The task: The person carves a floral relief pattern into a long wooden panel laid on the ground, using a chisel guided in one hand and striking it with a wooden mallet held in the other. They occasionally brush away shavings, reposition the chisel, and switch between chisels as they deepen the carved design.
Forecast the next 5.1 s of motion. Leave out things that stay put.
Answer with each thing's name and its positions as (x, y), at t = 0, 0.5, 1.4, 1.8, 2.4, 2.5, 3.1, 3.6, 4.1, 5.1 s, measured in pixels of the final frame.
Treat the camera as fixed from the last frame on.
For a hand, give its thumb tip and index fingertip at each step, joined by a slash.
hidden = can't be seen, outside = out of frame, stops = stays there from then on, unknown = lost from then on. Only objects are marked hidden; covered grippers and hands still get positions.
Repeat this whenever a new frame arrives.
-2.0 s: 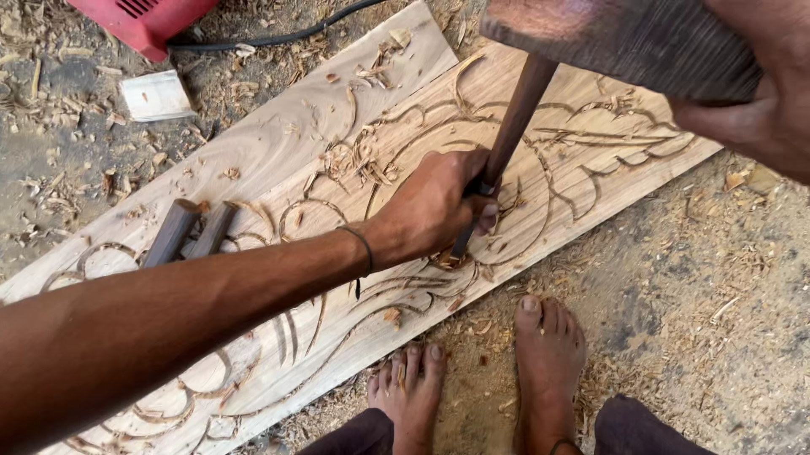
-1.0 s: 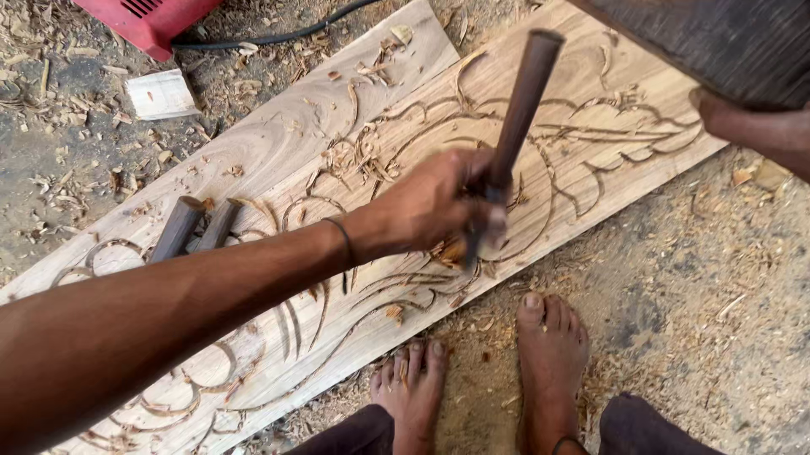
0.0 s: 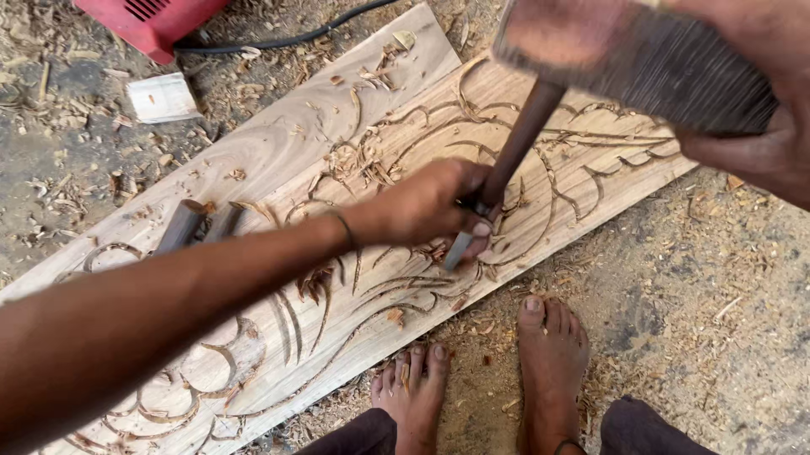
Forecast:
narrow chisel with brown wooden handle: (502, 172) (503, 158) (502, 161) (485, 129) (476, 157) (479, 150) (478, 149) (475, 151) (476, 156) (467, 163)
dark wooden block mallet: (648, 61) (736, 48) (670, 66) (692, 55) (594, 42) (694, 36) (598, 41) (707, 24) (579, 40) (592, 44)
left hand: (487, 217)/(485, 222) (489, 200)/(486, 203) (482, 208)/(479, 206) (487, 178)/(481, 184) (483, 195)/(479, 195) (487, 197)/(481, 197) (481, 196)/(479, 193) (481, 195)/(478, 191) (473, 200)/(476, 197) (477, 207)/(470, 205)
right hand: (689, 139)/(695, 46) (538, 338)/(556, 307) (604, 215)/(595, 139) (633, 178)/(637, 114) (529, 318)/(547, 304) (526, 311)/(544, 293) (655, 110)/(672, 33) (643, 87)/(661, 29) (643, 100)/(637, 20) (629, 108)/(624, 23)

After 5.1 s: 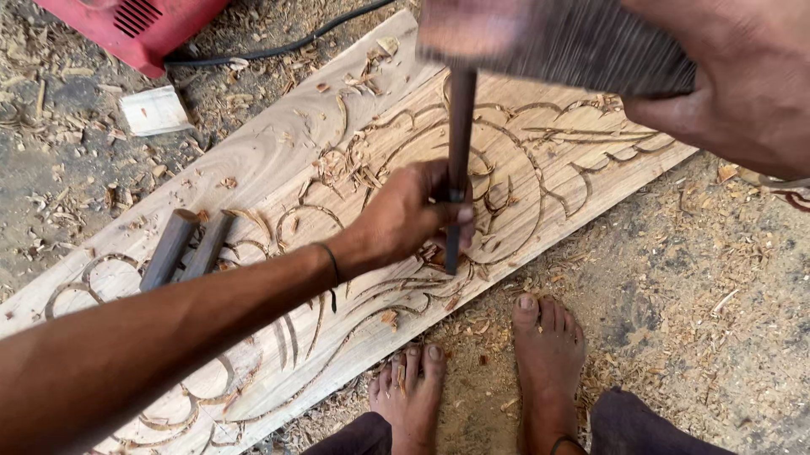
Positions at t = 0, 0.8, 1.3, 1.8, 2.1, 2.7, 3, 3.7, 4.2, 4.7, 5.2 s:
narrow chisel with brown wooden handle: (458, 164) (464, 163) (439, 150) (480, 173) (419, 148) (416, 192) (435, 209) (452, 267) (459, 228) (468, 260) (458, 205)
dark wooden block mallet: (576, 43) (569, 53) (624, 59) (614, 56) (661, 48) (672, 85) (667, 92) (640, 331) (691, 220) (682, 257) (670, 251)
left hand: (470, 208)/(463, 206) (469, 214)/(468, 211) (449, 191)/(451, 194) (468, 212)/(460, 219) (432, 190)/(438, 184) (447, 237)/(417, 212) (462, 247)/(436, 224) (458, 286)/(460, 272) (470, 257)/(454, 234) (466, 274)/(462, 255) (471, 226)/(458, 227)
right hand: (616, 105)/(606, 21) (530, 325)/(548, 306) (525, 312)/(543, 300) (521, 304)/(540, 299) (521, 298)/(542, 293) (521, 298)/(537, 297) (517, 297)/(533, 296) (372, 351)/(398, 327) (386, 343)/(411, 326) (387, 342)/(410, 328) (386, 343)/(409, 332)

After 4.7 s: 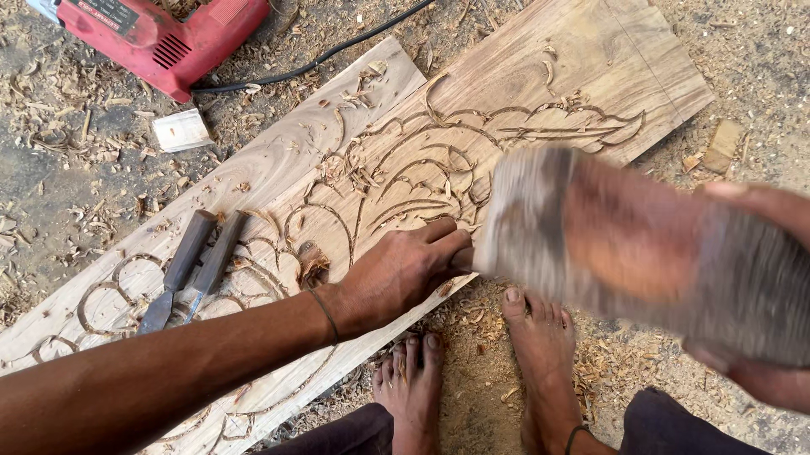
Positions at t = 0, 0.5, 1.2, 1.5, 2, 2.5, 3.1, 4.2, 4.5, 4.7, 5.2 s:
narrow chisel with brown wooden handle: (463, 259) (451, 208) (469, 253) (455, 217) (430, 152) (444, 168) (427, 163) (473, 345) (455, 347) (434, 349) (418, 325)
dark wooden block mallet: (677, 259) (665, 254) (678, 257) (655, 358) (667, 195) (598, 174) (603, 181) (606, 178) (611, 184) (638, 235) (680, 360)
left hand: (462, 272)/(458, 255) (463, 226)/(452, 229) (469, 267)/(461, 252) (474, 283)/(468, 272) (459, 180)/(443, 182) (458, 192)/(451, 189) (455, 200)/(427, 193) (453, 297)/(496, 302) (444, 325)/(461, 318) (435, 337)/(443, 330) (410, 307)/(440, 302)
right hand: (394, 359)/(417, 345) (393, 360)/(416, 350) (395, 363)/(417, 357) (401, 362)/(423, 356) (595, 270)/(628, 185) (585, 217)/(602, 138) (592, 212)/(621, 140) (608, 228)/(638, 162) (600, 234)/(623, 178) (622, 274)/(641, 240) (670, 433)/(704, 369)

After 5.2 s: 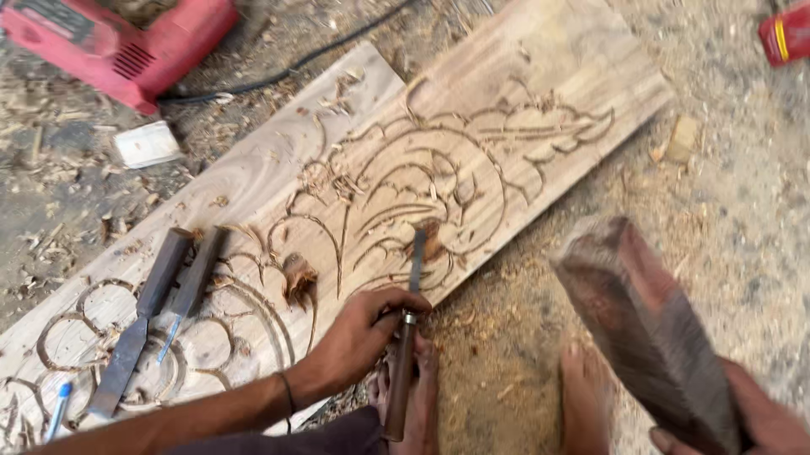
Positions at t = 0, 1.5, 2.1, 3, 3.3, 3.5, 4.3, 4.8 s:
narrow chisel with brown wooden handle: (408, 331) (419, 309) (430, 306) (445, 311) (451, 305) stops
dark wooden block mallet: (658, 344) (516, 424) (529, 440) (551, 411) (545, 430) (555, 419) (566, 386) (580, 405)
left hand: (398, 314)/(428, 306) (423, 272)/(433, 260) (432, 269)/(439, 255) (441, 268)/(451, 255) (444, 264)/(452, 252) (441, 260)/(451, 248) (438, 256)/(451, 244) (442, 264)/(454, 247)
right hand: (655, 415)/(680, 350) (607, 424)/(551, 378) (606, 411)/(541, 350) (614, 401)/(551, 345) (611, 406)/(549, 349) (615, 410)/(555, 354) (613, 403)/(555, 339) (629, 421)/(565, 353)

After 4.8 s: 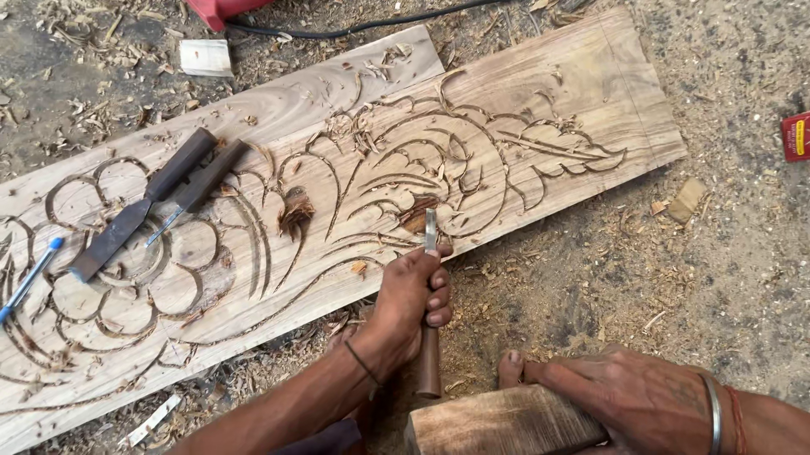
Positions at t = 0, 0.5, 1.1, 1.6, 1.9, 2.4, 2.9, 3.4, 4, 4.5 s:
narrow chisel with brown wooden handle: (429, 303) (440, 298) (438, 298) (440, 297) (440, 296) (440, 295) (417, 234) (351, 256) (352, 168) (409, 145)
dark wooden block mallet: (525, 425) (523, 409) (549, 407) (553, 400) (554, 399) (560, 391) (542, 364) (604, 322) (597, 315) (599, 315)
left hand: (433, 259)/(448, 249) (439, 250)/(454, 245) (440, 246)/(453, 244) (440, 247)/(452, 246) (441, 246)/(455, 245) (441, 245)/(454, 244) (411, 225)/(438, 224) (329, 252)/(352, 244) (371, 165)/(363, 152) (424, 167)/(431, 149)
right hand: (567, 451)/(524, 372) (578, 449)/(537, 369) (577, 434)/(567, 389) (580, 429)/(558, 374) (579, 419)/(562, 375) (583, 422)/(560, 365) (566, 407)/(563, 350) (553, 279)/(555, 282) (566, 284)/(569, 293) (566, 288)/(570, 293)

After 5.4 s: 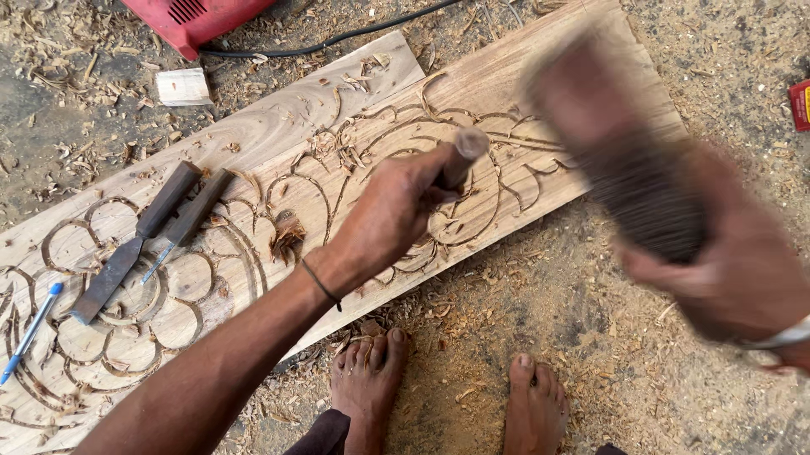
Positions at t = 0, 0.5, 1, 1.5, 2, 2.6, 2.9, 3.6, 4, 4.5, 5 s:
narrow chisel with brown wooden handle: (452, 172) (462, 169) (447, 151) (511, 168) (502, 156) (520, 154) (527, 151) (522, 155) (517, 164) (565, 209) (549, 244)
dark wooden block mallet: (635, 177) (605, 157) (677, 178) (737, 182) (725, 169) (690, 123) (711, 173) (711, 179) (696, 170) (714, 236) (706, 276)
left hand: (442, 186)/(460, 175) (466, 186)/(454, 186) (458, 172)/(449, 175) (508, 176)/(495, 189) (511, 171)/(489, 181) (524, 178)/(505, 180) (531, 168)/(514, 178) (526, 168)/(512, 175) (525, 181)/(513, 183) (576, 225)/(567, 226) (571, 270)/(550, 246)
right hand: (621, 259)/(646, 175) (634, 227)/(637, 120) (643, 248)/(680, 124) (705, 243)/(698, 247) (531, 362)/(539, 374) (519, 399)/(530, 390) (519, 401)/(531, 388) (662, 219)/(670, 196) (659, 211)/(684, 149) (687, 254)/(683, 285) (689, 286)/(674, 309)

